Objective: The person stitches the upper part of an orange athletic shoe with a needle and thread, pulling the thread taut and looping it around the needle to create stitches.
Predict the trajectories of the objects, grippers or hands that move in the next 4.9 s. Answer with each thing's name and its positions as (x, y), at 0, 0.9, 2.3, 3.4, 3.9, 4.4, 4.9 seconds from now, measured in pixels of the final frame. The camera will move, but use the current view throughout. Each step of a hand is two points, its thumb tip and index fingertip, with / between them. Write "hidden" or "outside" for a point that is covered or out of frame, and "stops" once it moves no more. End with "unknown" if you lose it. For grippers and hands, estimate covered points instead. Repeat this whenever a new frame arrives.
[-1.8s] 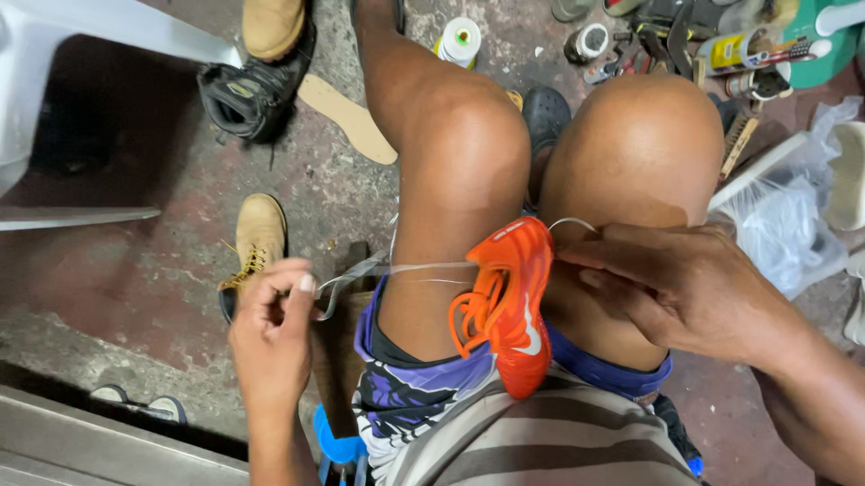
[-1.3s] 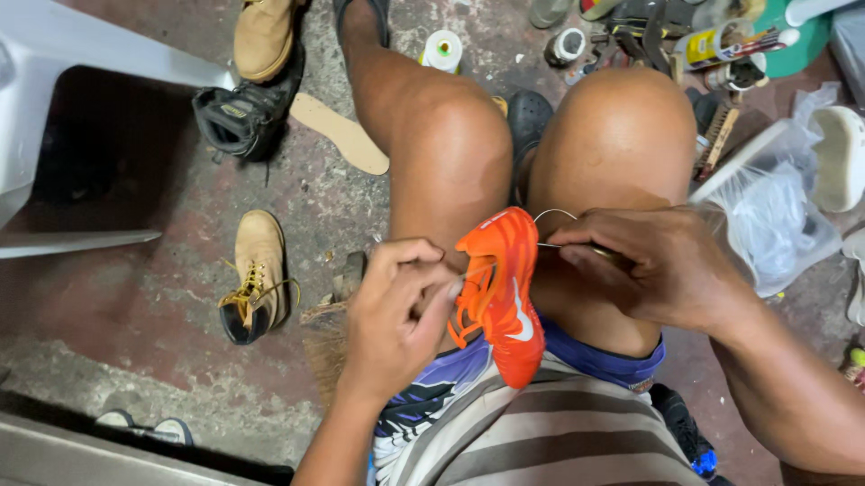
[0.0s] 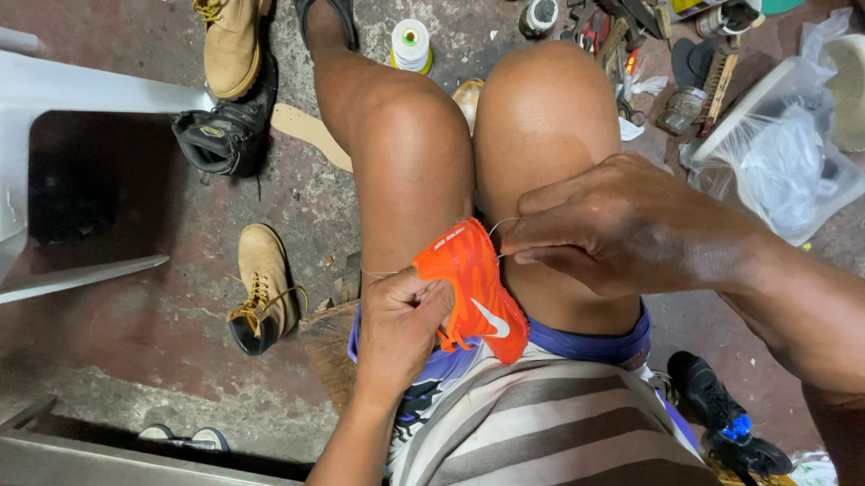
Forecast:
orange athletic shoe: (473, 290) (473, 290) (470, 288) (519, 306) (496, 268) (519, 295) (518, 301)
wooden-handled stitching awl: (503, 255) hidden hidden (557, 224) (557, 215) (548, 224) (544, 222)
white thread: (503, 223) (499, 231) (495, 236) (542, 205) (541, 211) stops
left hand: (452, 287)/(460, 293) (451, 284)/(461, 279) (459, 289)/(445, 278) (530, 246)/(521, 230) (514, 253)/(504, 225) (511, 239)/(508, 228) (519, 240)/(510, 233)
right hand: (528, 265)/(515, 251) (502, 262)/(539, 243) (508, 263)/(534, 242) (576, 232)/(605, 208) (560, 234)/(612, 216) (547, 244)/(596, 227) (555, 237)/(595, 222)

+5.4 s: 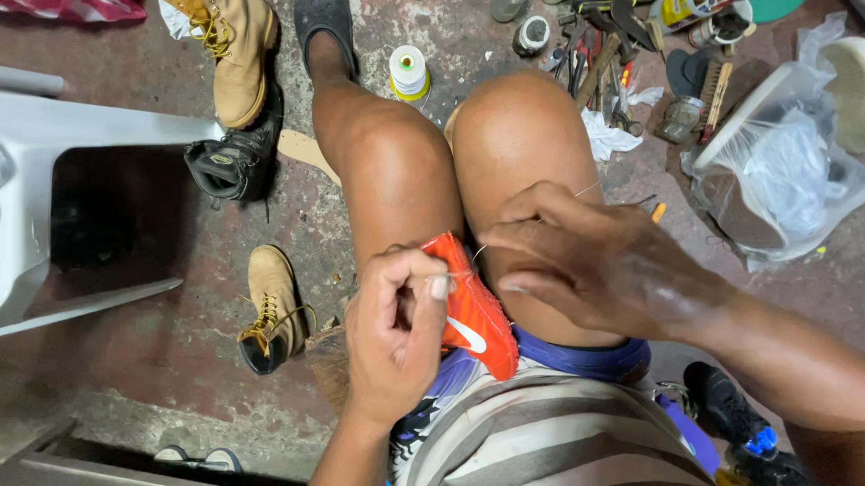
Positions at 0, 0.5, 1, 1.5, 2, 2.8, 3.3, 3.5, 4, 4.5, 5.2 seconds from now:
orange athletic shoe: (470, 311) (469, 317) (492, 355) (477, 316) (475, 296) (473, 307) (463, 307) (462, 313) (467, 296) (471, 294) (474, 289)
wooden-handled stitching awl: hidden hidden hidden (818, 82) (718, 154) (540, 281) (511, 280) (510, 286) (537, 284) (562, 258) (608, 210)
white thread: (468, 265) (446, 291) (581, 219) (526, 208) (528, 240) (531, 266) (416, 304) (374, 304) (524, 257) (571, 211) (531, 257)
left hand: (436, 280)/(432, 271) (414, 304)/(411, 261) (497, 315)/(476, 222) (510, 314)/(461, 215) (513, 294)/(447, 193) (428, 300)/(413, 287) (390, 314)/(355, 347) (287, 298)/(276, 325) (441, 286)/(411, 270) (427, 283)/(408, 307) (437, 281)/(422, 283)
right hand: (512, 287)/(499, 238) (490, 295)/(492, 278) (483, 304)/(473, 275) (780, 39)/(774, 49) (629, 252)/(617, 231) (507, 316)/(509, 235) (471, 304)/(472, 236) (466, 304)/(469, 237) (507, 322)/(518, 202) (489, 312)/(489, 217) (576, 229)/(583, 240)

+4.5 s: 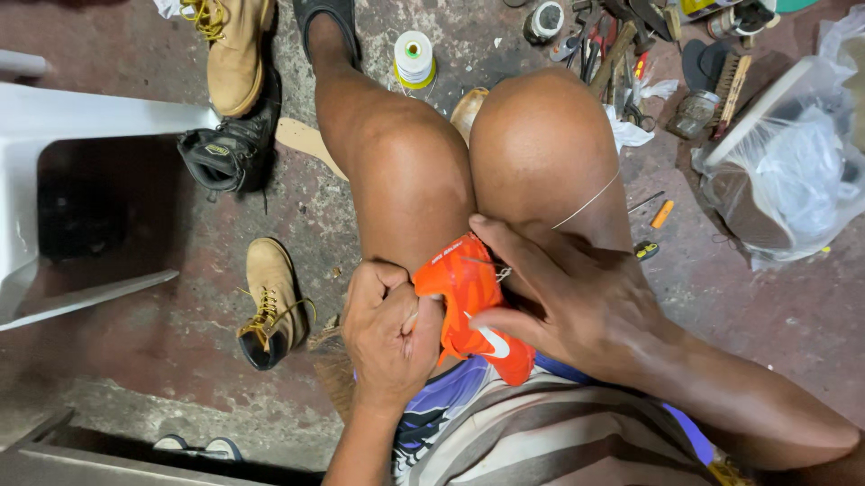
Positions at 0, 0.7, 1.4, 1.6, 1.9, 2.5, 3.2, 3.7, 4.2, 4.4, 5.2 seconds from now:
orange athletic shoe: (476, 304) (478, 298) (475, 302) (486, 303) (476, 301) (475, 329) (464, 311) (467, 305) (462, 307) (466, 311) (485, 320)
wooden-handled stitching awl: (573, 271) (629, 228) (553, 259) (553, 256) (561, 269) (558, 318) (497, 281) (490, 268) (502, 266) (506, 266) (523, 263)
white thread: (581, 209) (539, 263) (515, 291) (602, 206) (510, 249) (582, 238) (511, 246) (372, 292) (372, 292) (372, 292) (417, 301)
left hand: (429, 289)/(409, 316) (440, 289)/(424, 292) (440, 304)/(411, 324) (458, 317)/(433, 310) (480, 303)/(465, 305) (437, 317)/(449, 284) (458, 314)/(457, 304) (473, 306)/(462, 309) (469, 307)/(461, 311) (469, 307)/(451, 325) (409, 307)/(398, 269)
right hand: (494, 322)/(497, 224) (594, 247)/(600, 259) (512, 259)/(523, 275) (515, 248)/(521, 257) (553, 233)/(537, 246) (519, 307)/(489, 282) (532, 302)/(501, 267) (536, 287)/(500, 264) (512, 288)/(477, 266) (490, 283)/(485, 267) (542, 271)/(521, 253)

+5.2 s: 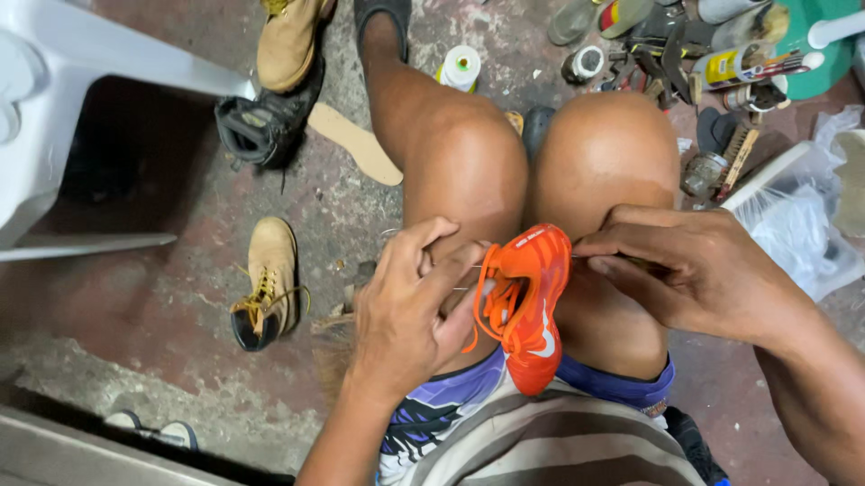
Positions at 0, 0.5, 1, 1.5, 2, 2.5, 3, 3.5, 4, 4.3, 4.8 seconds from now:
orange athletic shoe: (532, 305) (532, 289) (527, 294) (527, 290) (525, 295) (520, 299) (528, 293) (530, 290) (541, 294) (563, 254) (588, 334)
wooden-handled stitching awl: (581, 254) (636, 246) (626, 247) (613, 248) (581, 260) (587, 263) (590, 252) (593, 243) (650, 233) (672, 274) (622, 248)
white thread: (466, 277) (441, 248) (464, 249) (466, 277) (414, 267) (402, 265) (402, 261) (412, 260) (587, 246) (622, 236) (616, 239)
left hand: (465, 278)/(465, 237) (446, 330)/(456, 311) (450, 282)/(448, 256) (439, 289)/(457, 291) (496, 288)/(508, 277) (498, 294)/(508, 287) (503, 280)/(495, 292) (512, 275)/(517, 274) (530, 290)/(495, 265) (620, 281)/(616, 250) (607, 264)/(603, 244)
right hand: (600, 264)/(581, 243) (606, 253)/(590, 235) (597, 255)/(579, 237) (584, 260)/(576, 238) (607, 268)/(595, 254) (601, 272)/(602, 253) (619, 275)/(608, 249) (582, 266)/(645, 246) (638, 237)/(696, 236) (632, 274)/(679, 263) (632, 270)/(701, 265)

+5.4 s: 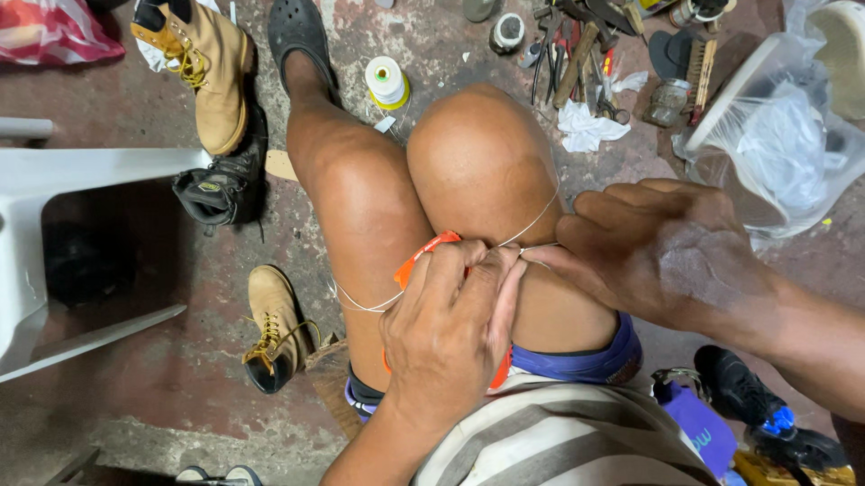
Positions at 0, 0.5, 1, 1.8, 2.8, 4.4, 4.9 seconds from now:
orange athletic shoe: (432, 257) (433, 259) (440, 249) (479, 302) (483, 320) (471, 319) (462, 307)
white thread: (530, 227) (527, 230) (524, 235) (519, 242) (506, 249) (499, 257) (509, 256)
left hand: (521, 267)/(504, 251) (516, 282)/(508, 258) (517, 266)/(496, 255) (507, 275)/(490, 261) (456, 270)/(447, 261) (499, 330)/(441, 217) (500, 316)/(433, 204)
right hand: (535, 267)/(599, 256) (545, 271)/(557, 240) (545, 262)/(566, 243) (549, 274)/(560, 245) (535, 296)/(531, 268) (560, 210)/(566, 197) (648, 229)/(640, 196)

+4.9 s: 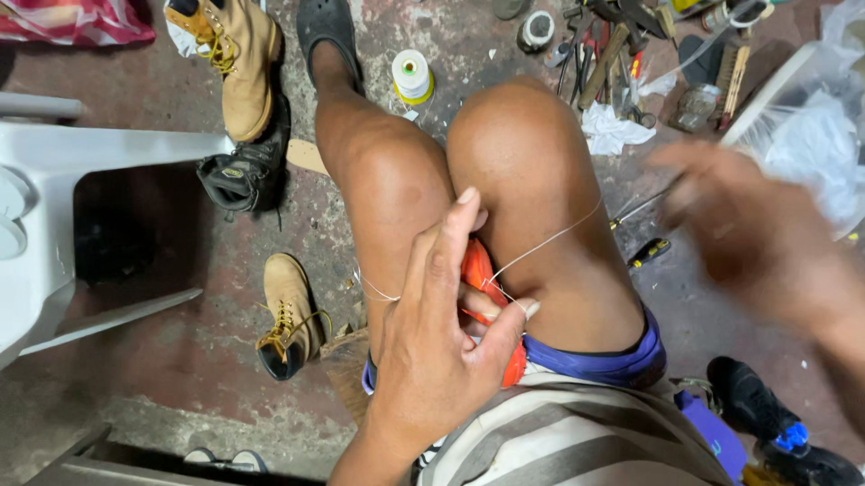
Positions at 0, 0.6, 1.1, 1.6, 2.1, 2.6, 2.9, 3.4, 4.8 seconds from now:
orange athletic shoe: (487, 294) (474, 304) (474, 313) (469, 306) (478, 299) (482, 297) (480, 298) (486, 305) (479, 334)
wooden-handled stitching awl: hidden (561, 275) (518, 279) (518, 268) (526, 267) (535, 266) (616, 241) (548, 251) (593, 327)
white thread: (538, 246) (517, 261) (515, 263) (408, 283) (506, 243) (524, 262) (529, 257) (581, 206) (607, 252)
left hand: (523, 307)/(466, 189) (422, 299)/(407, 262) (425, 309)/(386, 345) (408, 303)/(378, 270) (448, 285)/(418, 313) (423, 291)/(405, 330) (440, 299)/(429, 287) (455, 304)/(430, 320) (439, 323)/(457, 284)
right hand: (674, 228)/(670, 194) (523, 310)/(517, 223) (474, 306)/(470, 248) (469, 303)/(469, 230) (531, 319)/(522, 205) (523, 288)/(521, 230) (561, 249)/(579, 246) (518, 264)/(535, 274) (542, 319)/(518, 289)

